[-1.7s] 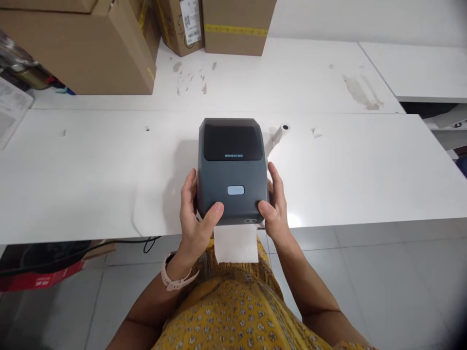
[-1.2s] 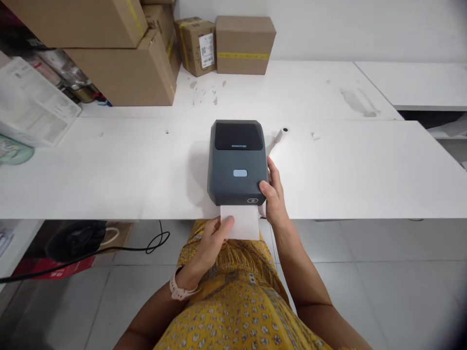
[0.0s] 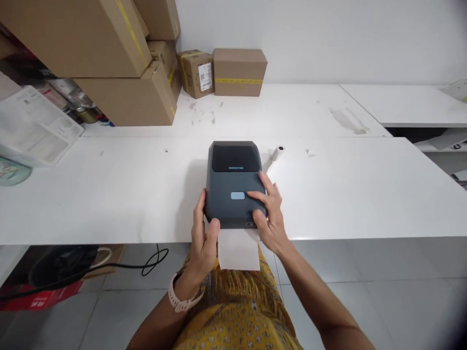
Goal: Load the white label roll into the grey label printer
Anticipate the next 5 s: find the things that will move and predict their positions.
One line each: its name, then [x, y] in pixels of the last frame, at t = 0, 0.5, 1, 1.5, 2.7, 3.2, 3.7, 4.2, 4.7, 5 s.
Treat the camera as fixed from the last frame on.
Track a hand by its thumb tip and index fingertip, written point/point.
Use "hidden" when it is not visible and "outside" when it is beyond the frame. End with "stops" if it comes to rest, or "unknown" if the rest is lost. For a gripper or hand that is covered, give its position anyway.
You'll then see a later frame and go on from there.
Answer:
grey label printer: [236, 185] [237, 175] [234, 164] [234, 161] stops
large white label roll: hidden hidden [233, 175] [230, 173] [298, 171] stops
small white paper roll: [277, 154] [277, 154] [277, 154] [277, 154] [277, 154] [268, 151] [289, 213] [229, 184] [231, 184] [227, 184]
left hand: [212, 218]/[202, 192] [188, 187]/[189, 160] [216, 177]/[211, 157] [211, 181]/[212, 164] stops
right hand: [251, 212]/[247, 194] [272, 196]/[278, 146] [256, 58]/[263, 45] [221, 171]/[217, 151] [301, 151]/[298, 140] [272, 148]/[272, 150] [297, 254]/[239, 232] [226, 194]/[208, 174] [226, 188]/[221, 184] [226, 186]/[218, 183]

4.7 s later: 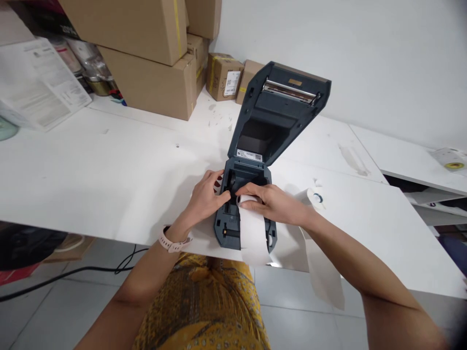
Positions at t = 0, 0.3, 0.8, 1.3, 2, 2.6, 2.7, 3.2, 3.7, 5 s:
left hand: [227, 192]/[227, 172] [228, 192]/[228, 173] [229, 193]/[224, 171] [231, 192]/[224, 171] [239, 195]/[243, 190] [243, 204]/[249, 202] [243, 204]/[251, 205] [243, 210]/[253, 211] [246, 211]/[254, 211] [241, 219]/[254, 218]
right hand: [242, 204]/[235, 197] [242, 202]/[234, 196] [237, 222]/[242, 207] [237, 223]/[242, 209] [236, 222]/[244, 198] [264, 199]/[257, 185] [270, 189]/[261, 180] [260, 201]/[249, 184] [258, 205]/[248, 183] [255, 206]/[245, 185]

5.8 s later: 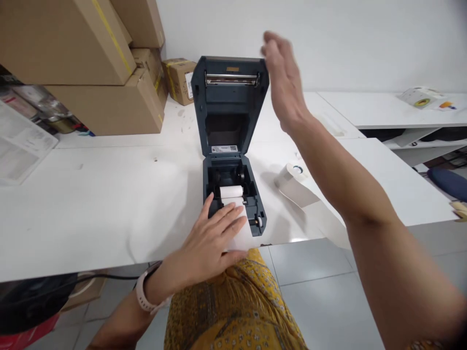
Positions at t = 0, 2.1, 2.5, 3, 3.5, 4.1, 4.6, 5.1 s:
grey label printer: [229, 162] [232, 192] [230, 193] [235, 191] [231, 168] stops
small white paper roll: [231, 192] [231, 192] [231, 192] [231, 192] [231, 192] [240, 188] [264, 174] [262, 166]
left hand: [250, 255]/[248, 221] [252, 248]/[251, 261] [193, 243]/[202, 242] [193, 200]/[196, 167] [224, 184]/[205, 154] [213, 189]/[209, 156] [214, 188]/[211, 160] [217, 185]/[213, 160]
right hand: [266, 48]/[257, 39] [253, 213]/[249, 190] [230, 224]/[229, 211] [278, 197]/[268, 162] [248, 111]/[257, 76] [245, 188]/[237, 185] [267, 181]/[258, 169] [334, 188]/[329, 160]

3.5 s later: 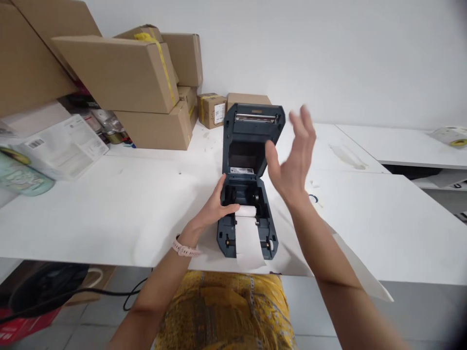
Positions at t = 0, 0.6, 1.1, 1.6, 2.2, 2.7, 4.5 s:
large white label roll: [312, 201] [312, 201] [312, 201] [312, 201] [312, 201] [312, 201] [243, 202]
small white paper roll: [246, 211] [255, 209] [278, 199] [276, 191] [277, 198] [282, 182] [277, 186]
left hand: [240, 203]/[224, 173] [229, 206]/[228, 176] [229, 205]/[230, 180] [232, 203]/[231, 180] stops
right hand: [268, 146]/[278, 121] [260, 209]/[251, 206] [280, 206]/[272, 193] [346, 222]/[341, 195] [282, 202]/[274, 202] [286, 183]/[281, 191] [236, 215]/[236, 196]

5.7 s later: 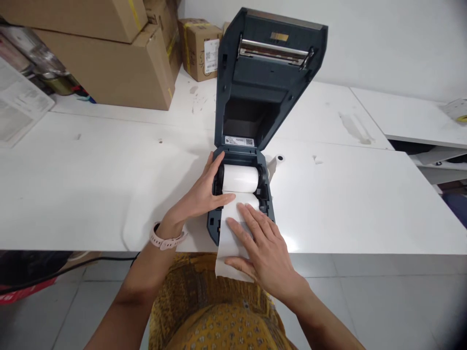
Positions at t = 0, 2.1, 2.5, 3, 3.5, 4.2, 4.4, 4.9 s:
grey label printer: [242, 160] [251, 195] [247, 190] [248, 189] [249, 192] [247, 191] [247, 193] [246, 196]
left hand: [237, 194]/[224, 151] [244, 312]/[230, 238] [232, 216]/[216, 182] [230, 262]/[227, 277] [225, 263]/[212, 287] [240, 248]/[206, 195] [237, 246]/[206, 194] [235, 240]/[207, 198]
right hand: [223, 261]/[225, 218] [278, 240]/[261, 233] [266, 224]/[280, 191] [270, 224]/[281, 191] [263, 226]/[267, 205] [247, 238]/[248, 219] [274, 241]/[270, 206] [277, 240]/[281, 203]

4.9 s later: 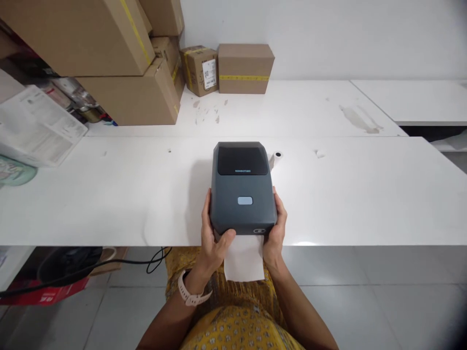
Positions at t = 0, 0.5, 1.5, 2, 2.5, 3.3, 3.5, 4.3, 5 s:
grey label printer: [243, 189] [246, 185] [242, 161] [239, 159] stops
large white label roll: hidden hidden [233, 172] [236, 176] [264, 174] [298, 171] stops
small white paper roll: [277, 157] [277, 157] [277, 157] [277, 157] [277, 157] [277, 157] [277, 145] [239, 187] [237, 188]
left hand: [234, 228]/[208, 193] [190, 219]/[200, 180] [222, 182]/[211, 151] [224, 182]/[206, 150] [223, 183]/[209, 150] [224, 181]/[211, 150] [224, 181]/[212, 149] [226, 181]/[213, 149] [227, 180]/[213, 150]
right hand: [273, 226]/[277, 194] [291, 221]/[290, 170] [230, 153]/[229, 137] [237, 189]/[224, 161] unknown

